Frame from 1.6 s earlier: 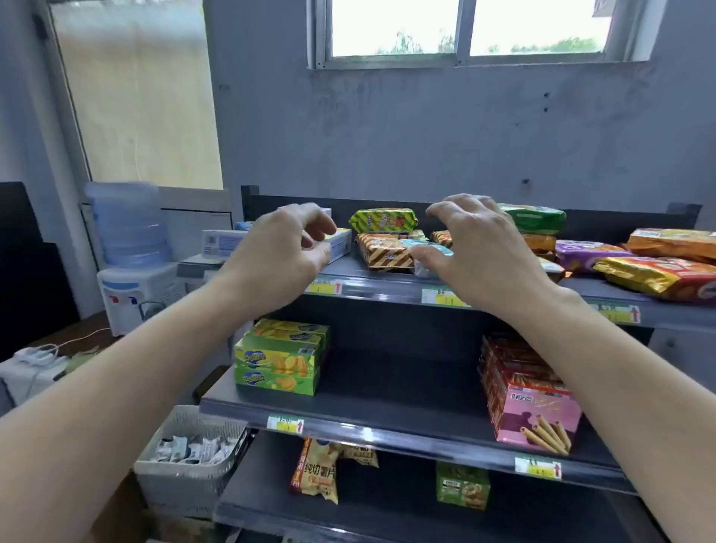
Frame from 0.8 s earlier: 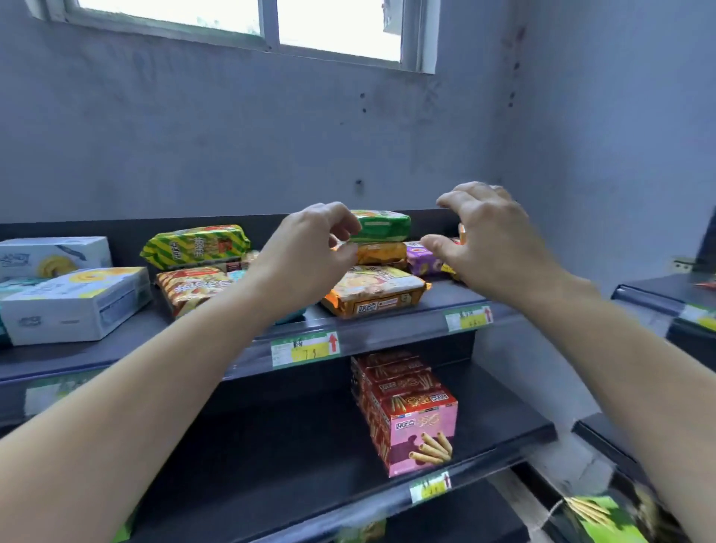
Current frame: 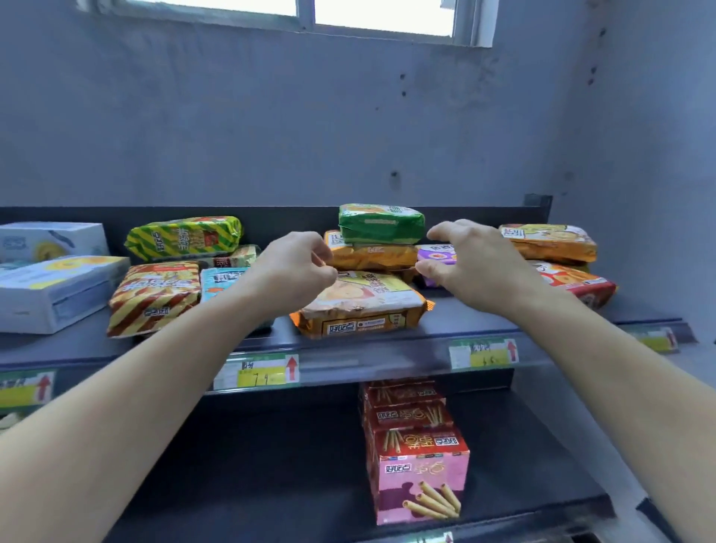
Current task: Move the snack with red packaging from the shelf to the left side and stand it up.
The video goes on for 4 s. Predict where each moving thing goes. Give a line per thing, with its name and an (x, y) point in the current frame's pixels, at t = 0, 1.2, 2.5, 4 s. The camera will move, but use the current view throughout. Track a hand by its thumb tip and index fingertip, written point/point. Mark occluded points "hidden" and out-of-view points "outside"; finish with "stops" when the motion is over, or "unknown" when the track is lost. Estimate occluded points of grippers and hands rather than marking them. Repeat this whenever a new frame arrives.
red ring-biscuit pack: (571, 286) (545, 248) outside outside
left hand: (339, 265)/(337, 256) (483, 257)/(494, 247) outside outside
right hand: (417, 256)/(426, 227) (538, 247)/(534, 252) outside outside

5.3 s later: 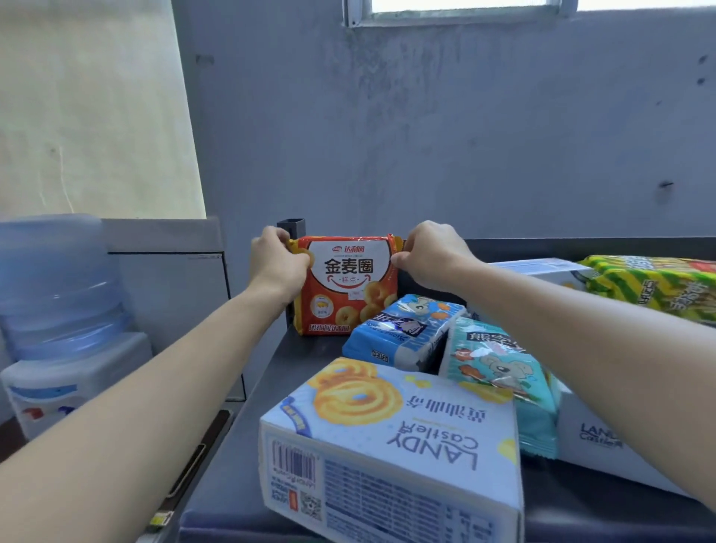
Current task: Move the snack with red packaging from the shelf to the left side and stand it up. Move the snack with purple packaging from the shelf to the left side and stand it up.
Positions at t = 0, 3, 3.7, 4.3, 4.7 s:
red ring-biscuit pack: (347, 284) hidden hidden (351, 238) (351, 238)
purple ring-biscuit pack: hidden outside outside outside (684, 177)
left hand: (307, 248)/(288, 232) outside outside outside (580, 269)/(676, 213)
right hand: (390, 250)/(406, 256) outside outside outside (714, 179)/(690, 156)

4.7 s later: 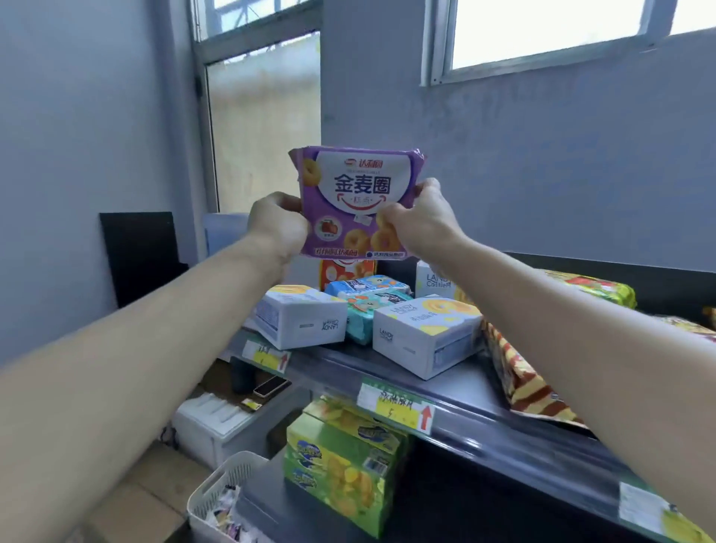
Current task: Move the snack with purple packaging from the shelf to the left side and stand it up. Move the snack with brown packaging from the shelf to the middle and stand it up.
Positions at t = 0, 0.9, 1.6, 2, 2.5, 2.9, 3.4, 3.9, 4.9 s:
purple ring-biscuit pack: (357, 203) (289, 241) (331, 266) (334, 267) (328, 266) (325, 265) (335, 264) stops
left hand: (304, 229)/(311, 212) (258, 246)/(260, 240) (308, 264)/(307, 262) (309, 266)/(308, 262) (310, 257)/(311, 256) (304, 240)/(299, 235) (328, 237)/(329, 228) (494, 279)/(498, 262) outside
right hand: (386, 204)/(401, 195) (307, 234)/(309, 234) (349, 260)/(343, 266) (352, 259)/(359, 262) (351, 243)/(353, 248) (337, 247)/(348, 253) (342, 248)/(357, 252) (529, 267)/(546, 277) outside

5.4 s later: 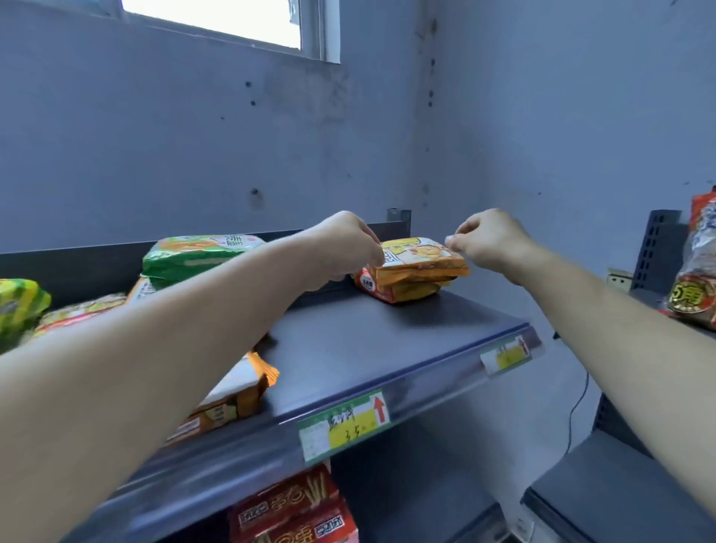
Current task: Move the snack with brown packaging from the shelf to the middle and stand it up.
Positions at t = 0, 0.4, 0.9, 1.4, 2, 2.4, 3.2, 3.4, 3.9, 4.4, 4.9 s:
brown walnut cookie pack: (416, 260) (416, 260) (411, 262) (377, 269) (341, 272) (348, 265) (127, 187) outside outside outside outside
left hand: (381, 260)/(385, 258) (378, 257)/(373, 257) (392, 265)/(382, 271) (346, 280)/(358, 274) (300, 256)/(297, 247) (300, 222)/(314, 215) outside outside unknown
right hand: (445, 235)/(450, 242) (453, 238)/(457, 248) (448, 237)/(444, 255) (417, 252)/(426, 263) (395, 255)/(404, 256) (370, 247)/(362, 246) (109, 151)/(147, 150) outside outside outside outside

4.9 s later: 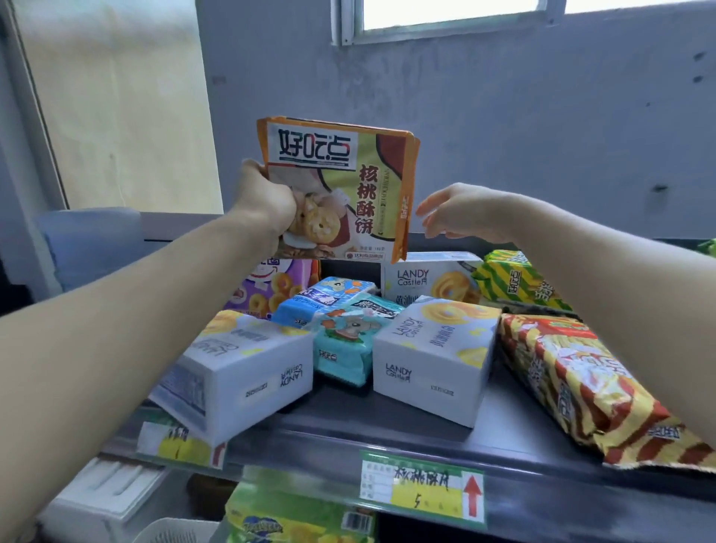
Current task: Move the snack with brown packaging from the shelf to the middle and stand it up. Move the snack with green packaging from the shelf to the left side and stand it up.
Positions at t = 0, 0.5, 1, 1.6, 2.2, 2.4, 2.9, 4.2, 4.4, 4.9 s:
brown walnut cookie pack: (337, 191) (311, 194) (360, 214) (427, 241) (423, 267) (424, 267) (428, 263) (572, 251) stops
white Landy Castle cookie box: (431, 278) (422, 286) (490, 289) (524, 284) stops
left hand: (289, 185)/(277, 170) (266, 193)/(251, 177) (311, 205)/(304, 192) (375, 237)/(385, 227) (376, 255)/(377, 254) (380, 254)/(384, 250) (383, 222)/(383, 217) outside outside outside
right hand: (428, 233)/(411, 218) (370, 275)/(374, 269) (445, 288)/(430, 277) (468, 245)/(467, 238) (470, 247)/(474, 236) (466, 244)/(472, 234) (476, 228)/(475, 211) outside outside outside

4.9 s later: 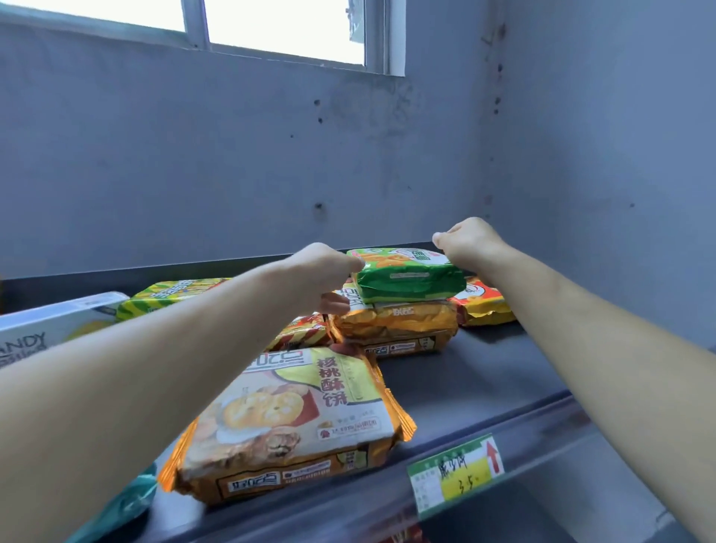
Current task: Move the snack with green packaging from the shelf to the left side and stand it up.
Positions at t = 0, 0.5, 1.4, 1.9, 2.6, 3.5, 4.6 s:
green ring-biscuit pack: (405, 274) (407, 273) (360, 227) outside hidden hidden outside
left hand: (364, 264)/(350, 271) (354, 294)/(331, 304) (330, 267)/(332, 257) outside unknown
right hand: (439, 235)/(445, 242) (432, 249)/(441, 271) (384, 222)/(380, 192) outside/(68, 98) unknown

